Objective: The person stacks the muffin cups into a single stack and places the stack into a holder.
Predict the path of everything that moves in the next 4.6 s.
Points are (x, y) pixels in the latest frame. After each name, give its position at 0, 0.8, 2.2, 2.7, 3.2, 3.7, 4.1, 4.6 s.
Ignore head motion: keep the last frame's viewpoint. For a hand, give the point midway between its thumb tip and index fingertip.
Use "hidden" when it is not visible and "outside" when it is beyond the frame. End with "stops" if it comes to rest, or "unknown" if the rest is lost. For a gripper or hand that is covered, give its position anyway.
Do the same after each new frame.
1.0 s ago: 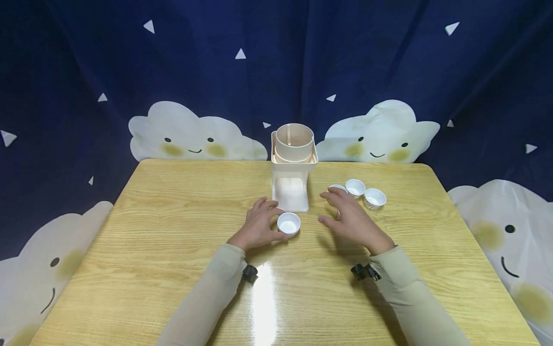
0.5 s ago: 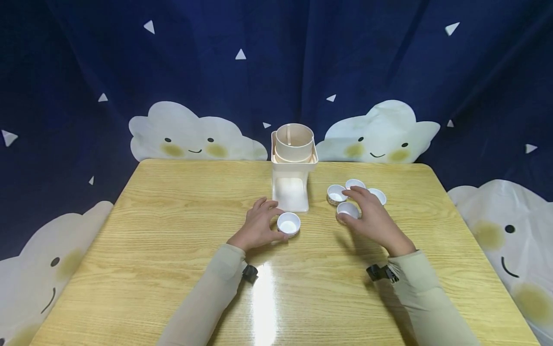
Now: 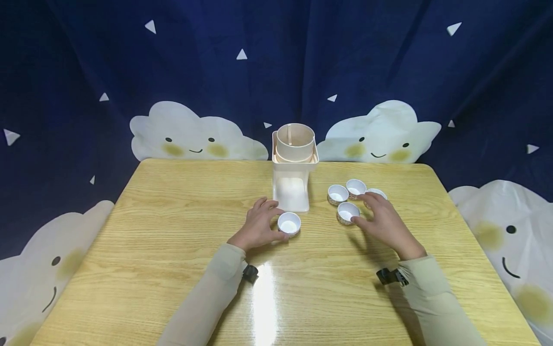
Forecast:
white paper muffin cup: (348, 212) (348, 213) (346, 215) (340, 215) (334, 216) (328, 216) (317, 215) (302, 215)
right hand: (355, 207) (355, 210) (349, 213) (343, 215) (337, 215) (331, 214) (320, 216) (305, 215)

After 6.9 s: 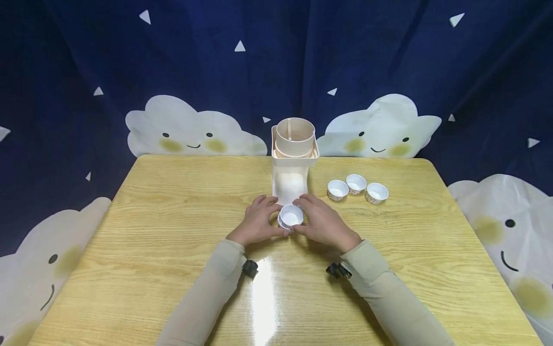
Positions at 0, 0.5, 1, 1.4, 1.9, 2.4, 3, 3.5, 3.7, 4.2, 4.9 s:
right hand: (296, 216) (294, 214) (297, 213) (300, 212) (302, 210) (307, 207) (331, 194) (355, 188) (366, 187) (379, 190) (382, 190)

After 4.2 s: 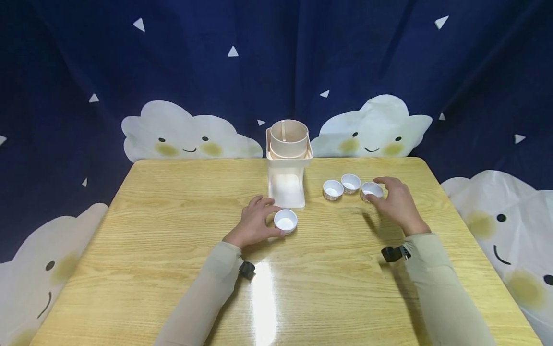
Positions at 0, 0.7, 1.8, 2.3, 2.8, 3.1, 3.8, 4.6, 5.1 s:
white paper muffin cup: (372, 192) (370, 193) (371, 192) (375, 187) (366, 178) (358, 176) (331, 188) (306, 203) (295, 210)
right hand: (373, 188) (376, 189) (375, 193) (378, 187) (372, 179) (363, 178) (337, 189) (311, 203) (301, 209)

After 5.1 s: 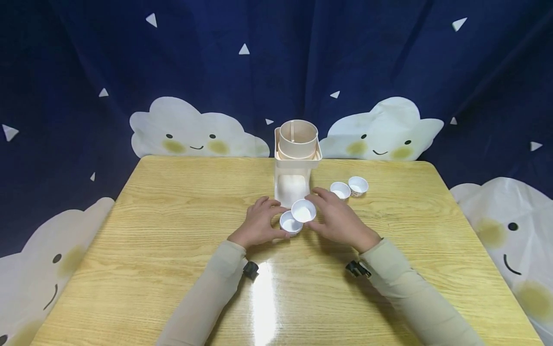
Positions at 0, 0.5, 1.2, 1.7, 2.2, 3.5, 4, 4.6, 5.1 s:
white paper muffin cup: (303, 211) (304, 212) (301, 211) (297, 214) (295, 215) (291, 221) stops
right hand: (308, 211) (308, 212) (307, 211) (302, 213) (299, 214) (299, 218) (302, 215) (313, 206) (327, 200)

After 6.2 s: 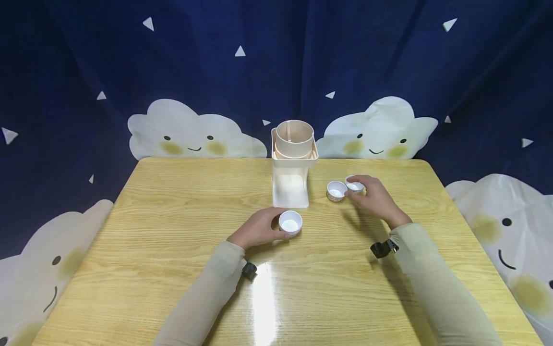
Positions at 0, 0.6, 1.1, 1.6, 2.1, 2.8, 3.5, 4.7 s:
white paper muffin cup: (354, 185) (354, 185) (354, 185) (355, 184) (356, 184) (355, 183) (353, 179) (331, 189)
right hand: (349, 186) (361, 184) (358, 184) (356, 184) (358, 184) (357, 182) (356, 179) (334, 190)

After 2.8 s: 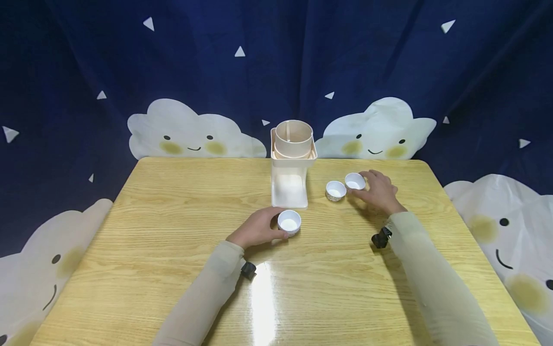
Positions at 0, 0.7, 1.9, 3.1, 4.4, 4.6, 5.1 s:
white paper muffin cup: (354, 183) (352, 179) (330, 188) (295, 213) (292, 217) (291, 221) (290, 222)
right hand: (356, 182) (355, 179) (333, 190) (298, 214) (294, 218) (296, 215) (298, 214)

